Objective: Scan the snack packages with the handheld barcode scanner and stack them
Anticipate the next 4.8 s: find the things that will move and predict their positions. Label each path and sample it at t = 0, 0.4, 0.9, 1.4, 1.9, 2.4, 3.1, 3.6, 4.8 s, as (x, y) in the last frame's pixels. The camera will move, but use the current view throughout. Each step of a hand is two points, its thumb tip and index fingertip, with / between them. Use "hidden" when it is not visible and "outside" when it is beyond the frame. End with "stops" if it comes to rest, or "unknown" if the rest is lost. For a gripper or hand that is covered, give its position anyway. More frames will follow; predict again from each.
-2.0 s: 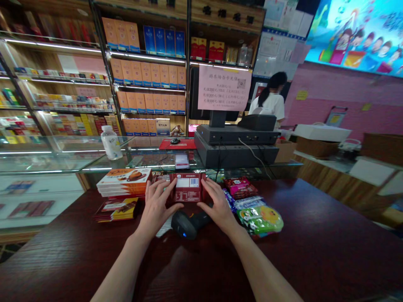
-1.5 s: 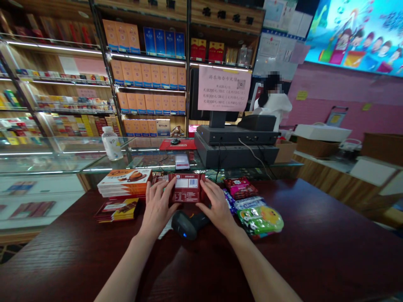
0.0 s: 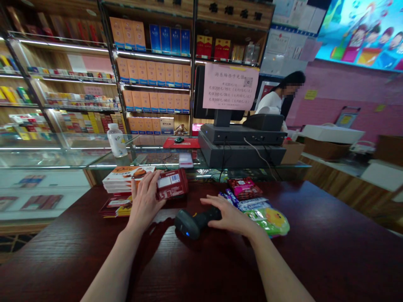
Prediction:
green and maroon chocolate package: (169, 185) (168, 185) (169, 185) (169, 185) (169, 184) (174, 186) (180, 188) (193, 190) (190, 190)
black handheld barcode scanner: (192, 223) (192, 223) (194, 204) (194, 201) (194, 202) (190, 225) stops
right hand: (210, 224)/(201, 201) (208, 227)/(193, 207) (202, 213)/(198, 195) (202, 212)/(199, 196) (202, 212)/(198, 198) (202, 232)/(192, 209) (204, 197)/(204, 183) (206, 192)/(208, 189) (208, 195)/(205, 188)

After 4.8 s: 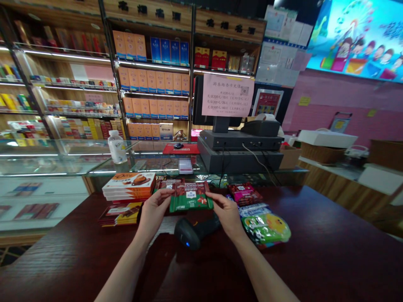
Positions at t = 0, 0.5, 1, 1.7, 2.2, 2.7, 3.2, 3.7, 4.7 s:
green and maroon chocolate package: (191, 196) (189, 189) (177, 180) (172, 185) (171, 186) (171, 185) (170, 185) (172, 185) (164, 184)
left hand: (174, 196)/(173, 192) (177, 199)/(174, 183) (163, 194)/(166, 173) (162, 195)/(165, 183) (161, 195)/(166, 183) (160, 193)/(165, 184) (159, 193)/(165, 185) (164, 194)/(170, 181) (216, 197)/(220, 190)
right hand: (209, 200)/(205, 194) (206, 206)/(203, 187) (190, 193)/(188, 177) (184, 193)/(182, 183) (183, 193)/(180, 185) (182, 192)/(178, 184) (182, 193)/(178, 185) (188, 194)/(184, 186) (242, 190)/(239, 186)

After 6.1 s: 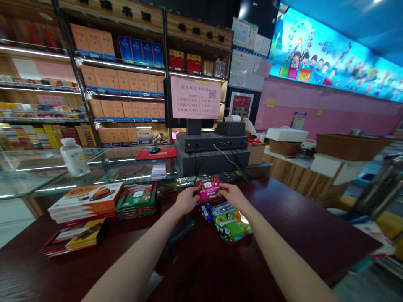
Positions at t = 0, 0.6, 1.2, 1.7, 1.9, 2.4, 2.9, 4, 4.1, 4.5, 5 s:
pink and maroon chocolate package: (208, 190) (176, 190) (149, 193) (149, 196) (147, 196) (148, 207) (153, 203) (148, 203) (148, 202) (152, 200) (145, 201)
left hand: (199, 197)/(202, 190) (162, 201)/(166, 188) (133, 215)/(137, 195) (130, 214)/(135, 196) (129, 215)/(134, 199) (135, 214)/(134, 210) (136, 209)/(132, 208) (134, 209)/(130, 205) (135, 209)/(132, 203) (144, 216)/(139, 200) (141, 216)/(130, 192)
right hand: (220, 192)/(215, 187) (192, 197)/(186, 187) (175, 203)/(167, 188) (176, 207)/(169, 191) (173, 209)/(170, 190) (175, 206)/(171, 204) (174, 201)/(177, 202) (165, 217)/(165, 194) (168, 216)/(166, 193) (171, 212)/(168, 190) (168, 212)/(164, 192)

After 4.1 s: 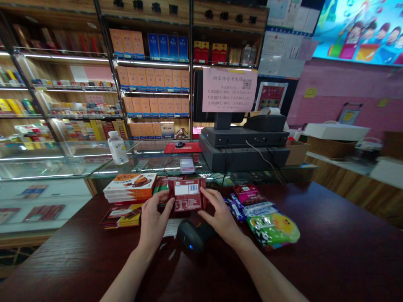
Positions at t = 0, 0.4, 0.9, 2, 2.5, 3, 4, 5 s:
black handheld barcode scanner: (195, 235) (195, 235) (195, 235) (195, 235) (195, 235) (196, 235) (198, 210) (198, 210)
pink and maroon chocolate package: (187, 195) (191, 193) (186, 193) (175, 197) (173, 194) (171, 193) stops
left hand: (173, 199)/(169, 193) (181, 206)/(175, 191) (177, 206)/(169, 183) (167, 209)/(169, 183) (163, 207)/(165, 182) (161, 206)/(162, 182) (158, 206)/(161, 182) (156, 208)/(160, 182)
right hand: (202, 210)/(200, 187) (205, 206)/(203, 185) (204, 206)/(200, 186) (202, 208)/(197, 188) (209, 217)/(201, 206) (211, 245)/(195, 215) (208, 221)/(201, 195) (207, 220)/(201, 192)

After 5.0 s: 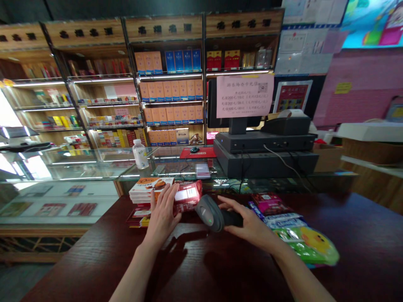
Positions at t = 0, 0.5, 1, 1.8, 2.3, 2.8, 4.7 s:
black handheld barcode scanner: (215, 216) (213, 237) stops
pink and maroon chocolate package: (186, 195) (187, 197) (193, 201) (205, 207) (207, 202) (207, 204) (190, 188)
right hand: (225, 227)/(218, 198) (229, 249)/(210, 217) (228, 255)/(211, 222) (218, 211)/(217, 198) (221, 206)/(223, 201) (221, 208)/(222, 204) (210, 196)/(200, 186)

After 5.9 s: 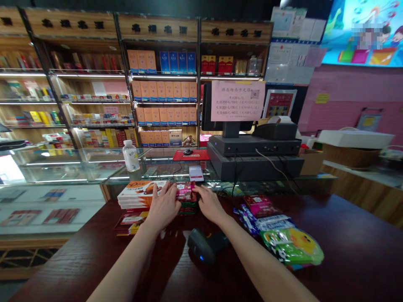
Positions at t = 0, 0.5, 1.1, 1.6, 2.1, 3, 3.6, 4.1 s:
left hand: (176, 200)/(180, 190) (179, 201)/(182, 186) (182, 197)/(184, 188) (183, 195)/(185, 186) (181, 202)/(184, 189) (177, 202)/(183, 189) stops
right hand: (203, 201)/(191, 190) (205, 201)/(192, 188) (192, 198)/(188, 190) (192, 195)/(188, 188) (193, 201)/(188, 192) (195, 204)/(189, 192) (196, 205)/(190, 194) (201, 207)/(193, 195)

